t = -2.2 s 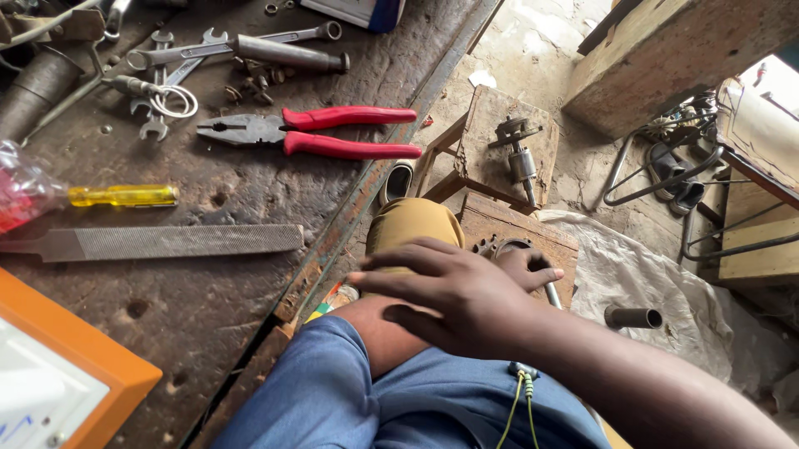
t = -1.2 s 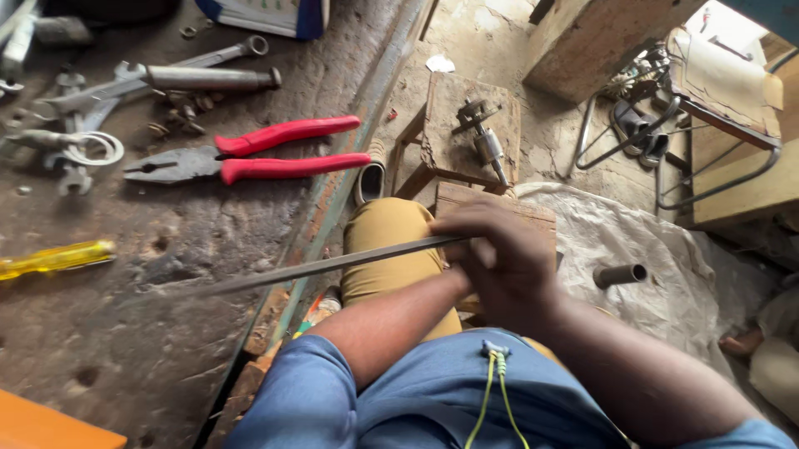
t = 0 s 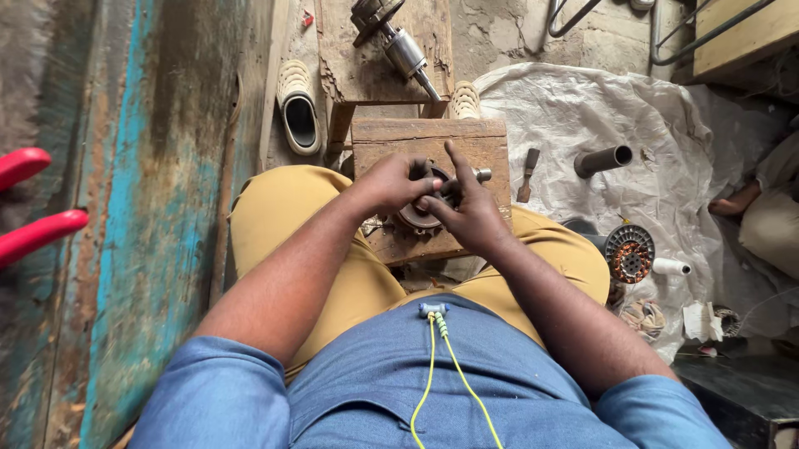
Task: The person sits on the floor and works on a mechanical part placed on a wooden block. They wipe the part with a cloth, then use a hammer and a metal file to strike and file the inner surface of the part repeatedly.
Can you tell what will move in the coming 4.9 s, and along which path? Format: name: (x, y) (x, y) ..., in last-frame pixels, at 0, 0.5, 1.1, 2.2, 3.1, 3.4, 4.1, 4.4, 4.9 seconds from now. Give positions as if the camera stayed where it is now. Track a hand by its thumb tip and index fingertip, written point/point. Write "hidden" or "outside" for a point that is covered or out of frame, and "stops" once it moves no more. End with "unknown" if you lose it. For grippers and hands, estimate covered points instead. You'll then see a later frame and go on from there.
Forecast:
flat metal file: (444, 187) (444, 195) (441, 205) (439, 177) (449, 204) (450, 207) (453, 223) (445, 197) (434, 186)
round finned metal motor cover: (418, 207) (422, 192) stops
left hand: (438, 180)/(428, 183) (421, 162)/(410, 151) (408, 199)/(391, 191) (406, 196)/(387, 191) (409, 188)/(390, 179) (410, 190)/(393, 175) (405, 194)/(388, 187) stops
right hand: (429, 204)/(451, 146) (472, 229)/(468, 198) (460, 241)/(451, 212) (454, 216)/(450, 186) (471, 243)/(465, 215) (471, 247)/(465, 221) (476, 260)/(473, 232) (462, 239)/(459, 212) (452, 227)/(447, 199)

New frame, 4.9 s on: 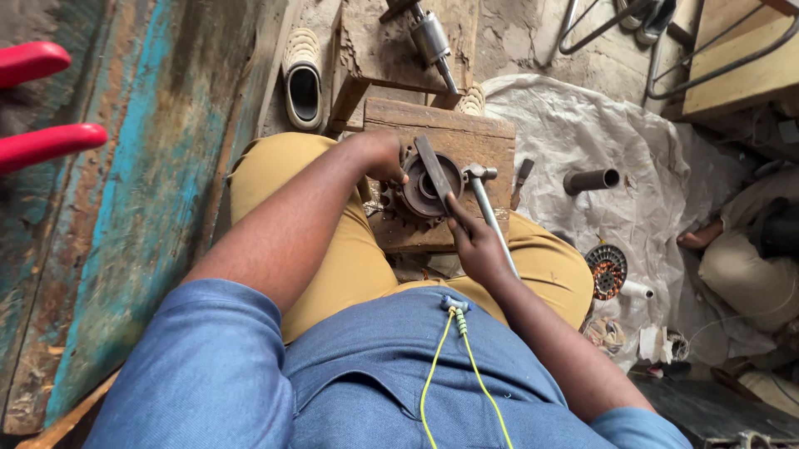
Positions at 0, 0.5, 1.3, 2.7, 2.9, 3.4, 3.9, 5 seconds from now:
flat metal file: (442, 186) (440, 195) (442, 164) (449, 168) (445, 182) (437, 196) (445, 180) (453, 197)
left hand: (406, 185)/(390, 174) (406, 185)/(389, 174) (408, 189)/(389, 179) (411, 192)/(388, 188) (410, 189)/(387, 183) (410, 192)/(390, 184) (410, 194)/(389, 185) (415, 174)/(402, 159)
right hand: (451, 229)/(451, 201) (447, 229)/(446, 199) (450, 203)/(450, 175) (455, 208)/(456, 182) (449, 219)/(451, 191) (444, 228)/(444, 198) (448, 219)/(448, 190) (458, 237)/(461, 209)

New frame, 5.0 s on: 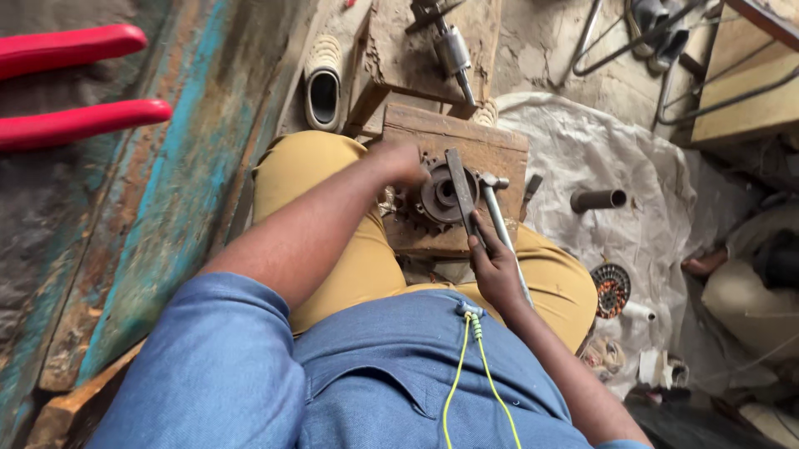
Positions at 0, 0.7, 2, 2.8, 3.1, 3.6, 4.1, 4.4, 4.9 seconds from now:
flat metal file: (464, 201) (468, 213) (451, 193) (465, 175) (462, 203) (459, 209) (459, 212) (450, 207) (457, 206)
left hand: (426, 178)/(413, 163) (423, 178)/(407, 172) (420, 195)/(403, 181) (430, 183)/(411, 165) (447, 156)/(440, 150) (454, 177)/(441, 167) (427, 184)/(413, 180) (427, 190)/(408, 182) (427, 194)/(402, 181)
right hand: (468, 240)/(472, 213) (475, 252)/(478, 224) (460, 227)/(462, 200) (470, 218)/(478, 187) (477, 249)/(485, 216) (468, 254)/(471, 213) (465, 248)/(465, 207) (459, 244)/(459, 202) (463, 243)/(464, 201)

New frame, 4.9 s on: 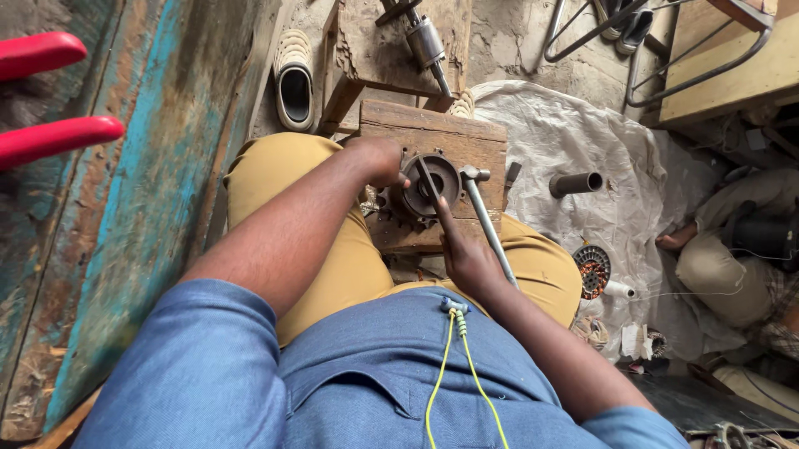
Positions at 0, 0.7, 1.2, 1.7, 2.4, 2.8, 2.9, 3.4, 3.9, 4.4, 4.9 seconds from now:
flat metal file: (438, 202) (451, 179) (434, 207) (453, 183) (448, 207) (451, 208) (453, 220) (455, 229) stops
left hand: (408, 190)/(382, 177) (410, 190)/(394, 169) (407, 189)/(388, 182) (408, 194)/(381, 180) (407, 194)/(384, 185) (405, 193)/(378, 184) (404, 193)/(380, 186) (405, 195)/(382, 178) (405, 195)/(386, 179) (414, 186)/(391, 165) (417, 176)/(399, 160)
right hand: (445, 238)/(445, 196) (452, 226)/(459, 183) (444, 225)/(448, 182) (450, 222)/(459, 182) (448, 239)/(456, 199) (453, 239)/(462, 199) (454, 246)/(464, 208) (461, 258)/(468, 224) (464, 259)/(469, 234) (463, 251)/(473, 217) (463, 258)/(465, 227)

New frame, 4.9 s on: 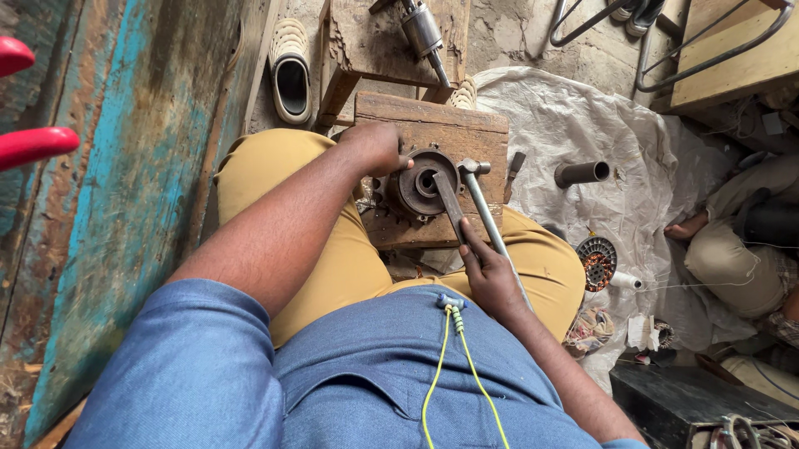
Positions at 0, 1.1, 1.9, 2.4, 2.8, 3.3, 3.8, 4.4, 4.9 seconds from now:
flat metal file: (457, 220) (440, 213) (424, 210) (427, 182) (431, 183) (433, 169) (431, 156) (422, 186) (432, 152)
left hand: (413, 169)/(395, 153) (403, 163)/(387, 157) (392, 183)/(373, 174) (391, 178)/(377, 178) (395, 178)/(377, 172) (391, 181)/(374, 173) (390, 183)/(370, 172) (390, 180)/(368, 180) (392, 181)/(372, 179)
right hand: (461, 253)/(464, 221) (449, 248)/(449, 214) (431, 229)/(429, 193) (436, 212)/(435, 178) (439, 209)/(439, 177) (440, 208)/(440, 176) (436, 197)/(437, 165) (428, 202)/(427, 169) (440, 199)/(440, 169)

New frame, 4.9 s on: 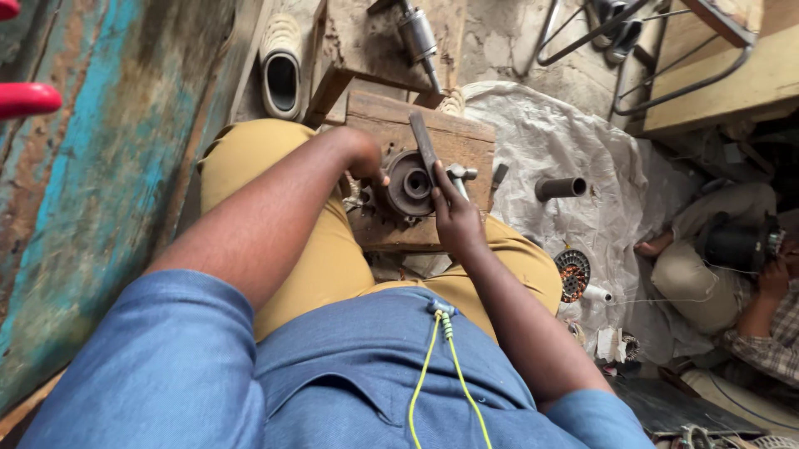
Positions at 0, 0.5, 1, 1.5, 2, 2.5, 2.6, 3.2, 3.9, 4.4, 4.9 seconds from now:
flat metal file: (431, 162) (431, 172) (414, 201) (431, 175) (436, 178) (414, 198) (435, 172) (410, 203) (409, 202) (441, 162) (413, 207)
right hand: (435, 209)/(437, 180) (434, 213)/(435, 181) (424, 216)/(425, 182) (428, 218)/(433, 186) (431, 218)/(440, 185) (423, 222)/(428, 188) (432, 216)/(438, 185) (424, 223)/(427, 190) (417, 217)/(422, 183) (431, 210)/(437, 179) (423, 222)/(426, 190)

